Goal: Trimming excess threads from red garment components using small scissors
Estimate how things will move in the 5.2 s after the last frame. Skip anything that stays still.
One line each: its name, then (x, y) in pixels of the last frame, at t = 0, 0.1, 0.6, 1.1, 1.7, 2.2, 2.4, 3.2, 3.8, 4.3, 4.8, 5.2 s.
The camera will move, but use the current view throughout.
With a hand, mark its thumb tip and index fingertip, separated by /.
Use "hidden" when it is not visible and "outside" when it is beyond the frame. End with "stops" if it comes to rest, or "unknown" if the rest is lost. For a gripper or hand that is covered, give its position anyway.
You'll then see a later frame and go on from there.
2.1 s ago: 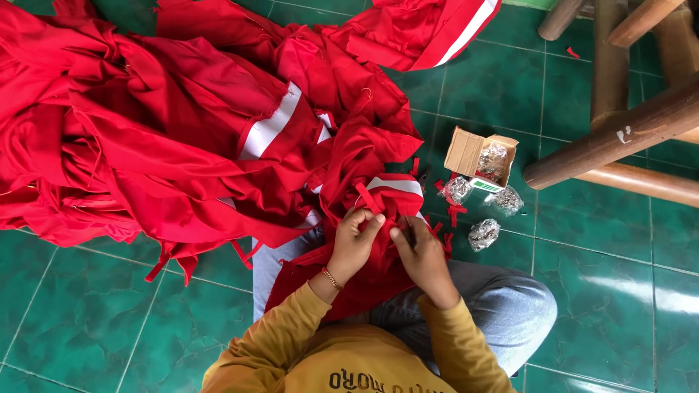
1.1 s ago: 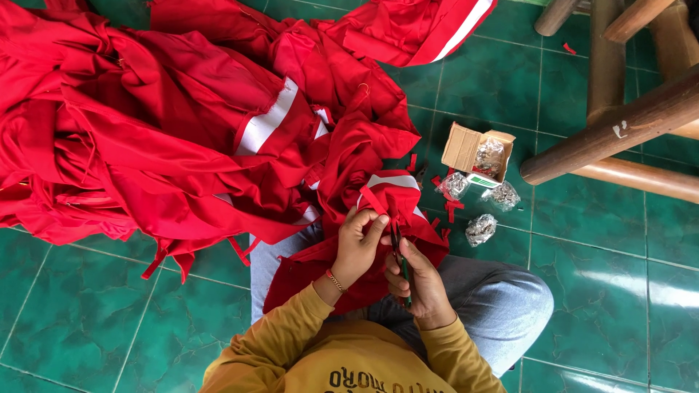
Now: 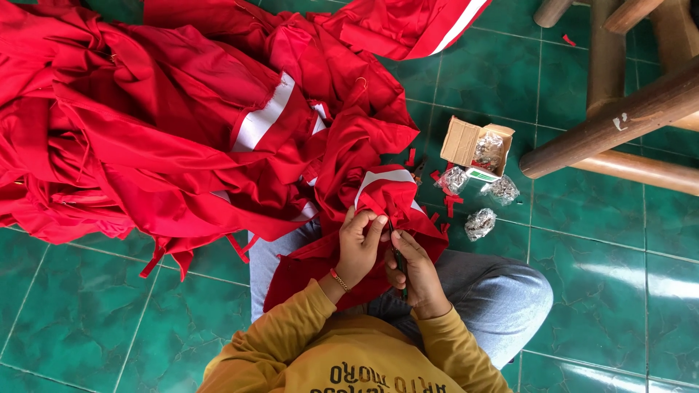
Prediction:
small dark thread snips: (400, 260) (400, 260) (401, 258) (417, 233) (396, 238) (398, 234) (398, 232) (408, 233) (460, 181) (511, 130) (416, 129) (415, 127)
left hand: (386, 217)/(382, 227) (387, 219)/(383, 229) (383, 216)/(382, 227) (378, 211)/(381, 208) (389, 224)/(383, 207) (390, 223)/(384, 206) (389, 222)/(382, 206) (384, 219)/(377, 201) (362, 200)/(357, 180) (271, 210)/(279, 163) (348, 235)/(328, 147) (367, 203)/(377, 202)
right hand: (395, 232)/(384, 238) (395, 232)/(385, 237) (397, 231)/(385, 239) (398, 228)/(414, 203) (393, 245)/(397, 225) (393, 236)/(394, 215) (393, 233)/(392, 215) (400, 233)/(403, 213) (388, 229)/(429, 199) (495, 126)/(495, 130) (403, 126)/(410, 120) (406, 124)/(411, 118)

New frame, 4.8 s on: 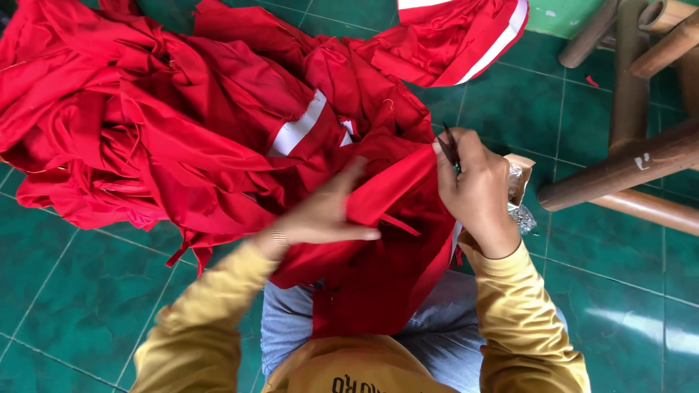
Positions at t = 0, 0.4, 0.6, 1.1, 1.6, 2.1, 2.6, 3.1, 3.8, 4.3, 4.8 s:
red garment with white waistband lining: (388, 229) (388, 228) (387, 228) (395, 240) (399, 245) (398, 246) (396, 248) (404, 244) (413, 243) stops
small dark thread snips: (450, 148) (445, 148) (457, 165) (453, 249) (461, 255) (448, 249) (459, 247) (463, 238) (442, 247) (438, 246) (435, 245)
left hand: (375, 242)/(363, 159) (390, 217)/(399, 217) (381, 209)/(390, 214) (395, 193)/(395, 211) (419, 232)/(420, 221) (419, 256)/(429, 216) (418, 239)/(421, 220) (434, 225)/(424, 220) (422, 226)/(418, 219) (426, 228)/(423, 218) (426, 233)/(423, 222)
right hand: (438, 145)/(445, 140) (436, 145)/(441, 140) (441, 161)/(451, 159) (434, 243)/(432, 254) (453, 237)/(437, 246) (427, 241)/(427, 237) (426, 241)/(437, 236) (442, 225)/(442, 223) (436, 256)/(444, 238) stops

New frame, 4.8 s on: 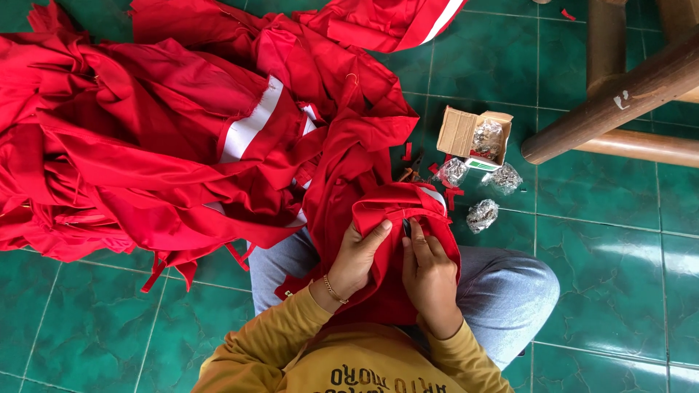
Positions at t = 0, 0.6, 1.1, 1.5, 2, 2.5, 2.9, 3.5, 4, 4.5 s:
small dark thread snips: (407, 230) (408, 230) (407, 230) (425, 253) (417, 230) (428, 231) (413, 217) (405, 232) (406, 261) (405, 261)
left hand: (394, 220)/(391, 208) (387, 217)/(385, 206) (391, 218)/(389, 207) (372, 209)/(365, 200) (395, 232)/(377, 209) (388, 221)/(358, 195) (382, 223)/(384, 197) (375, 209)/(377, 213) (386, 218)/(387, 218) (389, 223)/(389, 225)
right hand: (406, 240)/(410, 221) (406, 239)/(408, 222) (406, 239)/(408, 221) (396, 250)/(414, 226) (408, 226)/(407, 222) (409, 222)/(413, 216) (414, 213)/(407, 202) (398, 239)/(399, 212) (407, 239)/(384, 246) (403, 239)/(388, 246)

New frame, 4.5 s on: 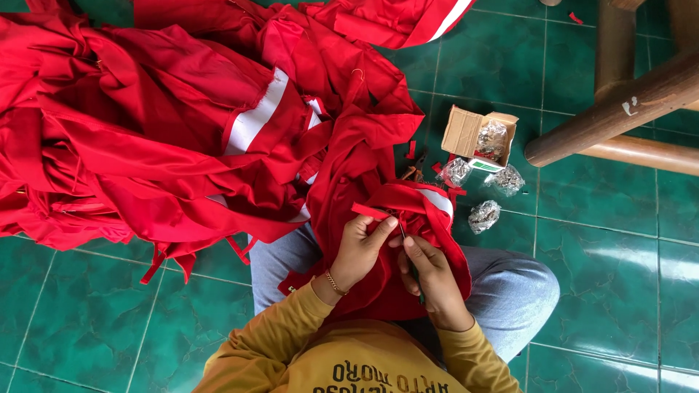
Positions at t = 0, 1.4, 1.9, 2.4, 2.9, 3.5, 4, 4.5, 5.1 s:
small dark thread snips: (411, 260) (408, 261) (406, 261) (408, 262) (407, 262) (406, 262) (411, 264) (430, 247) (386, 263)
left hand: (395, 221)/(396, 223) (394, 221)/(390, 226) (391, 220)/(389, 224) (392, 222)/(393, 224) (393, 223)/(395, 224) (392, 223)/(394, 226) (395, 228)/(398, 229) (385, 215)/(387, 208) (392, 220)/(382, 207)
right hand: (409, 237)/(393, 244) (405, 237)/(389, 243) (402, 238)/(387, 246) (405, 237)/(388, 246) (405, 238)/(389, 247) (404, 238)/(390, 248) (406, 237)/(391, 247) (410, 237)/(414, 220) (387, 259)/(375, 243)

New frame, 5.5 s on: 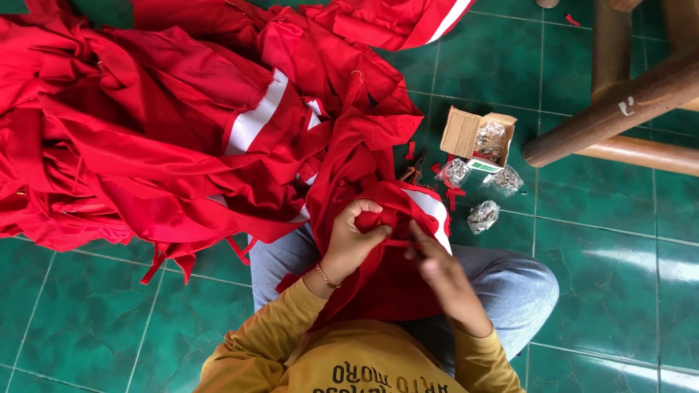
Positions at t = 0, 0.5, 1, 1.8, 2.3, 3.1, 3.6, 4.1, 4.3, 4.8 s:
red garment with white waistband lining: (384, 231) (384, 233) (384, 235) (390, 219) (368, 223) (355, 215) (366, 214) stops
small dark thread snips: (416, 249) (405, 241) (406, 235) (510, 146) (443, 161) (352, 146) (374, 187) (400, 236) stops
left hand: (388, 226)/(379, 211) (391, 237)/(385, 211) (389, 238)/(383, 212) (352, 231)/(363, 192) (340, 250)/(335, 162) (372, 232)/(381, 216) (369, 201)/(375, 199) (361, 208)/(368, 202) (373, 218)/(375, 204) (392, 237)/(382, 206)
right hand: (430, 264)/(413, 224) (398, 246)/(403, 224) (399, 240)/(403, 217) (483, 153)/(482, 147) (415, 183)/(412, 169) (354, 166)/(360, 145) (423, 237)/(418, 211) (404, 249)/(402, 226) stops

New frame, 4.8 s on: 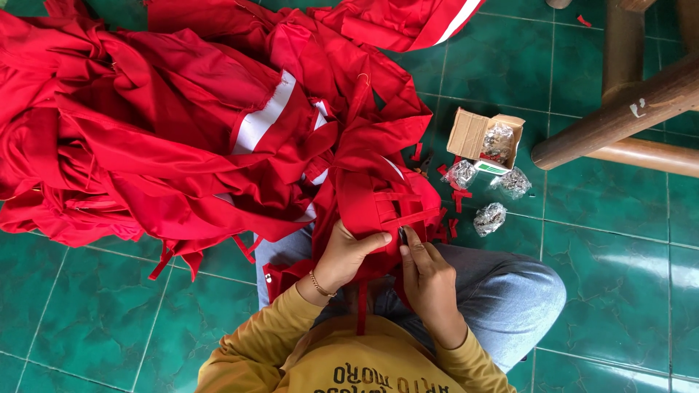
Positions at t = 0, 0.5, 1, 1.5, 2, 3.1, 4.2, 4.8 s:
small dark thread snips: (403, 237) (406, 236) (407, 236) (409, 237) (407, 237) (412, 242) (431, 240) (408, 267)
left hand: (395, 237)/(386, 206) (397, 237)/(389, 207) (400, 238)/(392, 208) (399, 240)/(395, 214) (399, 241)/(397, 216) (387, 231)/(396, 221) (389, 220)/(390, 224) (392, 224)/(395, 230)
right hand: (405, 249)/(403, 231) (409, 248)/(408, 229) (409, 246)/(410, 228) (412, 246)/(410, 231) (410, 249)/(409, 231) (390, 236)/(390, 240) (430, 238)/(417, 242) (409, 247)/(388, 247)

